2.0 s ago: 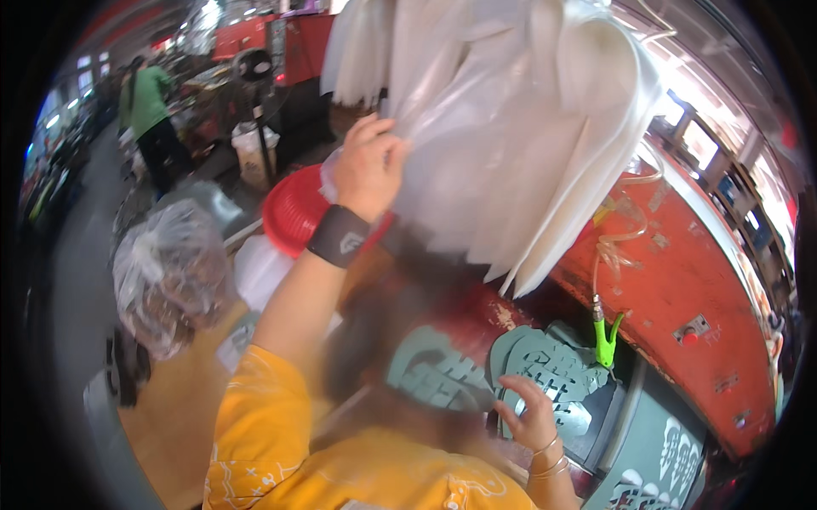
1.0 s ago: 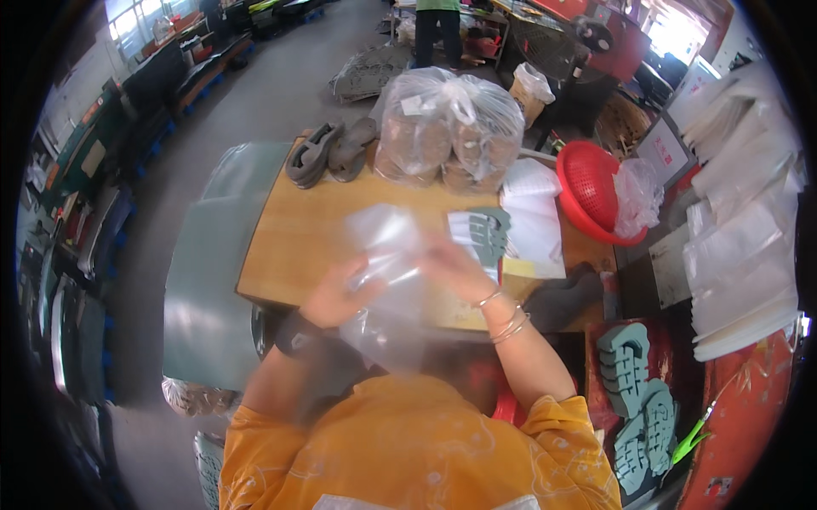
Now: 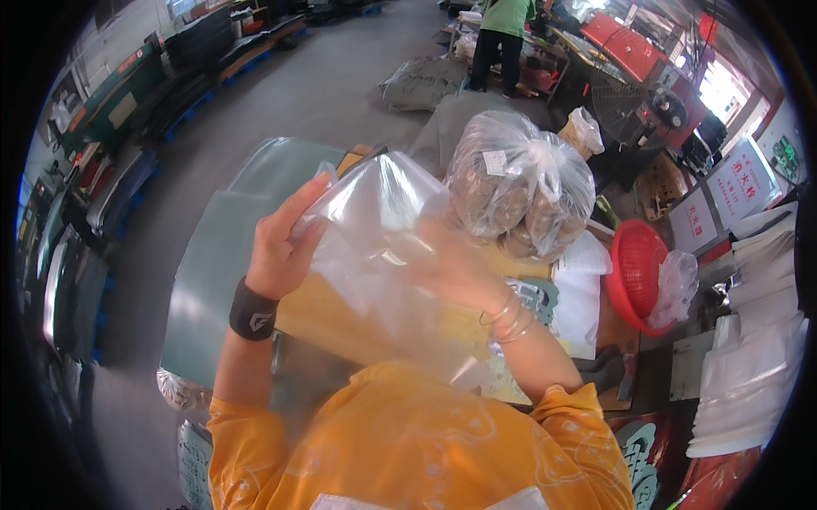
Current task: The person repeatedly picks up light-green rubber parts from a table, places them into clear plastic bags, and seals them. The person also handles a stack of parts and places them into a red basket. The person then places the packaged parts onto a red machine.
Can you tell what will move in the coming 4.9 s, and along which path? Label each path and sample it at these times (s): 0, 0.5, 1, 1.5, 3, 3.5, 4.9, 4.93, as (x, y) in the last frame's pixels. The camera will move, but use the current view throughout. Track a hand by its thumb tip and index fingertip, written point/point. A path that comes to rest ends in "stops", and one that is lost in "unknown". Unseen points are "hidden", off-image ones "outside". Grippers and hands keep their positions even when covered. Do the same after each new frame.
clear plastic bag: (379, 242) (379, 283) (393, 265) (386, 262) (405, 227) (421, 299) (385, 295) (384, 296)
left hand: (318, 226)/(325, 184) (401, 288)/(395, 289) (320, 249)/(318, 265) (336, 263)/(312, 218) (290, 197)/(273, 160) (358, 281)/(362, 271) (383, 292)/(374, 290) (380, 291)/(371, 284)
right hand: (409, 266)/(417, 224) (403, 285)/(414, 291) (470, 241)/(466, 246) (461, 211)/(459, 220) (565, 205)/(575, 182) (489, 281)/(482, 265) (408, 290)/(405, 278) (406, 293)/(403, 281)

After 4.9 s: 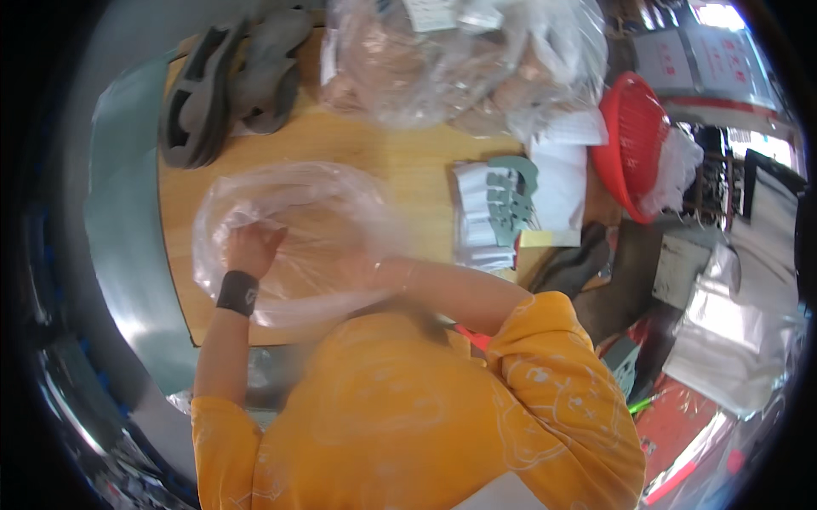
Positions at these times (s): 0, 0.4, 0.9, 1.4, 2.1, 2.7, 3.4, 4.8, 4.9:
stack of light-green rubber parts: (622, 360) (622, 360) (622, 360) (598, 348) (602, 326) (606, 380) (305, 275) (295, 255) (295, 255)
left hand: (291, 239)/(275, 230) (288, 258)/(260, 216) (280, 223)/(279, 214) (614, 330)/(612, 314) (621, 326)/(614, 317) (603, 387)/(626, 369) (248, 336)/(224, 235) (260, 281)/(254, 256) (316, 290)/(315, 264)
right hand: (324, 242)/(313, 228) (319, 230)/(317, 213) (471, 370)/(471, 360) (607, 377)/(609, 370) (603, 363)/(605, 354) (592, 398)/(612, 384) (377, 314)/(355, 223) (501, 214)/(525, 200) (512, 212)/(522, 194)

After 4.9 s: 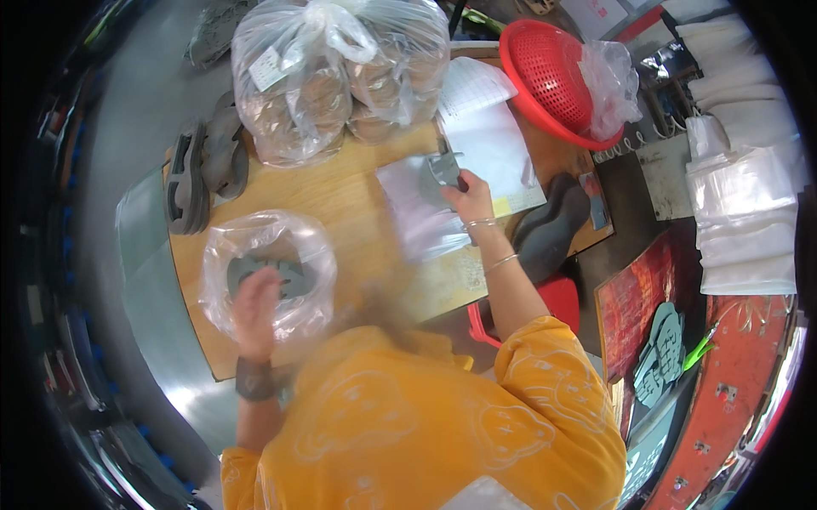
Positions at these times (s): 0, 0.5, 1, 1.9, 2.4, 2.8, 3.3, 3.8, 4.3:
clear plastic bag: (268, 277) (268, 277) (263, 281) (262, 286) (639, 391) stops
stack of light-green rubber parts: (274, 278) (274, 278) (274, 278) (279, 287) (269, 299) (269, 299) hidden hidden hidden
single light-green rubber part: (443, 171) (260, 299) (266, 276) (273, 273) (268, 290) (268, 290) hidden hidden hidden
stack of light-green rubber parts: (656, 357) (656, 357) (656, 357) (656, 357) (656, 357) (656, 357) (642, 350) (656, 355) (655, 389)
left hand: (270, 291)/(269, 273) (193, 312)/(228, 277) (243, 297)/(242, 283) (256, 287)/(239, 275) (247, 292)/(225, 282) (573, 290)/(578, 263) (652, 309)/(648, 291) (664, 331)/(669, 311) (648, 377)/(662, 355)
right hand: (442, 192)/(449, 173) (329, 285)/(308, 262) (302, 273)/(298, 254) (323, 294)/(317, 264) (345, 353)/(323, 323) (629, 369)/(640, 355) (653, 363)/(662, 356) (653, 365)/(674, 348) (656, 410)/(660, 403)

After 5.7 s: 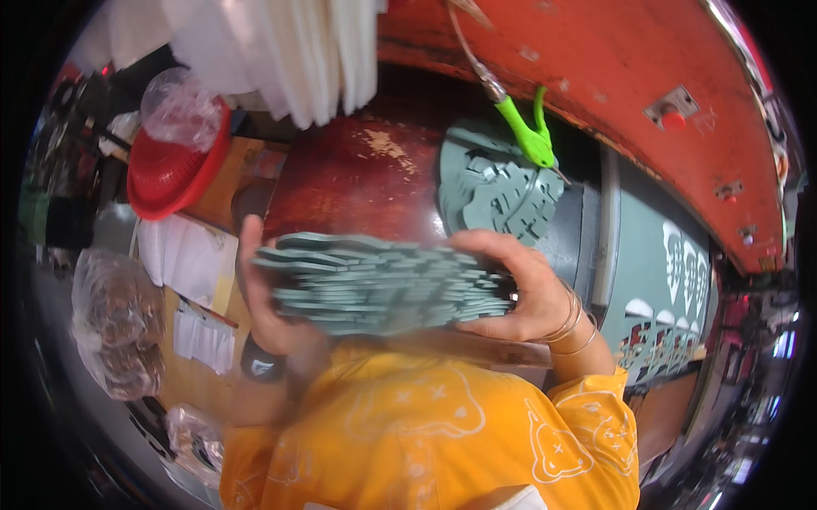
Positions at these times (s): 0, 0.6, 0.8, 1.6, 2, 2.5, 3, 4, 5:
stack of light-green rubber parts: (386, 283) (361, 279) (358, 273) (369, 278) (369, 280) (366, 282) (358, 276) (368, 303) (357, 297)
bright green air blow gun: (531, 135) (531, 135) (531, 135) (531, 135) (531, 135) (531, 135) (531, 135) (427, 227) (466, 128)
left hand: (301, 287)/(273, 225) (352, 307)/(295, 231) (340, 301)/(286, 234) (356, 321)/(285, 230) (360, 328)/(296, 247) (352, 300)/(311, 253) (321, 279)/(321, 243) (337, 336)/(301, 275) (333, 334)/(297, 271)
right hand: (467, 324)/(452, 239) (401, 300)/(401, 221) (406, 300)/(404, 215) (415, 297)/(424, 227) (410, 287)/(417, 226) (402, 295)/(404, 238) (386, 263)/(395, 237) (402, 76)/(340, 74) (410, 325)/(399, 245)

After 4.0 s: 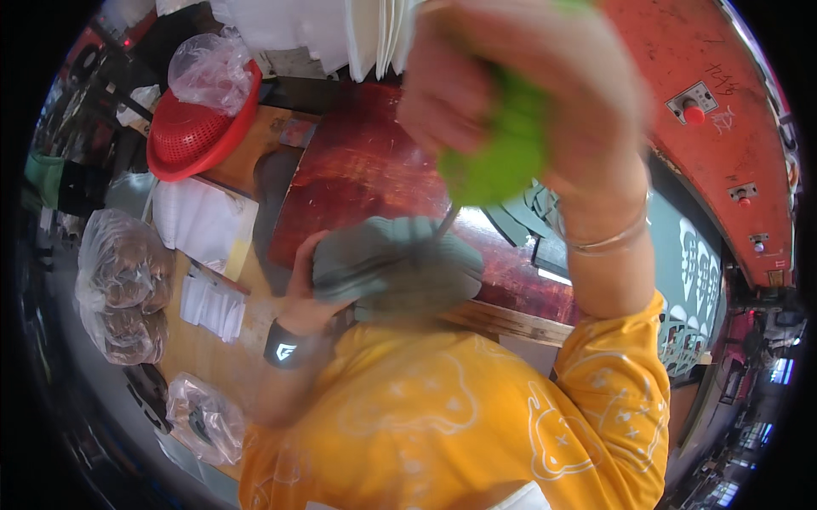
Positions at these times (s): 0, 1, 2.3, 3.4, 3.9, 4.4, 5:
stack of light-green rubber parts: (396, 265) (387, 256) (181, 430) (217, 411) (197, 424) stops
stack of light-green rubber parts: (530, 214) (530, 214) (530, 214) (530, 214) (530, 214) (530, 214) (581, 185)
bright green air blow gun: (500, 143) (503, 96) stops
left hand: (360, 298)/(328, 233) (358, 294)/(326, 226) (169, 447)/(175, 432) (212, 431)/(217, 419) (169, 424)/(162, 414) (453, 180)/(439, 126) (494, 199)/(494, 163)
right hand: (504, 2)/(431, 6) (438, 290)/(432, 208) (166, 423)/(165, 403) (233, 396)/(224, 382) (229, 389)/(217, 380) (553, 154)/(567, 126) (544, 221)/(547, 180)

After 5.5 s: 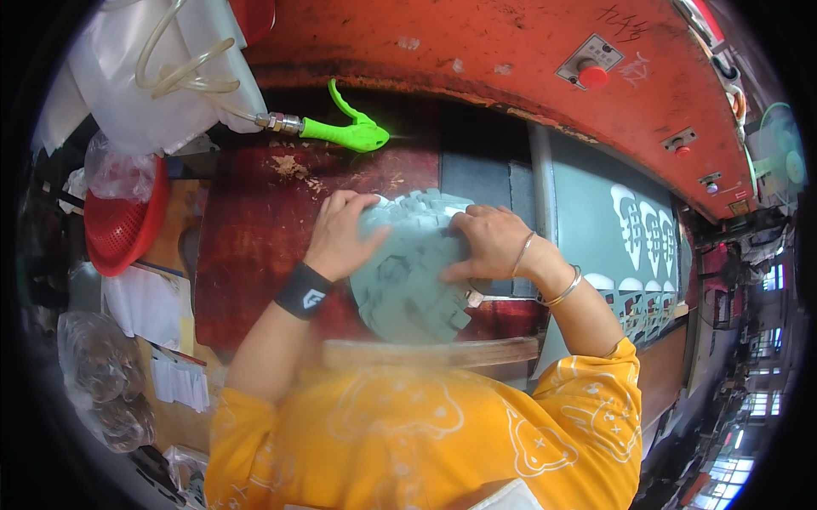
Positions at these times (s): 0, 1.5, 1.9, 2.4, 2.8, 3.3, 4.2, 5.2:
stack of light-green rubber parts: (411, 265) (353, 281) (342, 278) (346, 283) (346, 295) (203, 444) (208, 489) (198, 504)
left hand: (383, 233)/(373, 198) (332, 313)/(288, 235) (330, 318)/(275, 240) (337, 321)/(309, 266) (328, 308)/(307, 276) (212, 464)/(185, 434) (217, 505)/(213, 499) (205, 496)/(194, 491)
right hand: (452, 272)/(457, 233) (395, 315)/(385, 242) (381, 305)/(382, 228) (380, 293)/(385, 240) (397, 305)/(388, 259) (224, 431)/(209, 405) (214, 483)/(196, 462) (206, 491)/(193, 480)

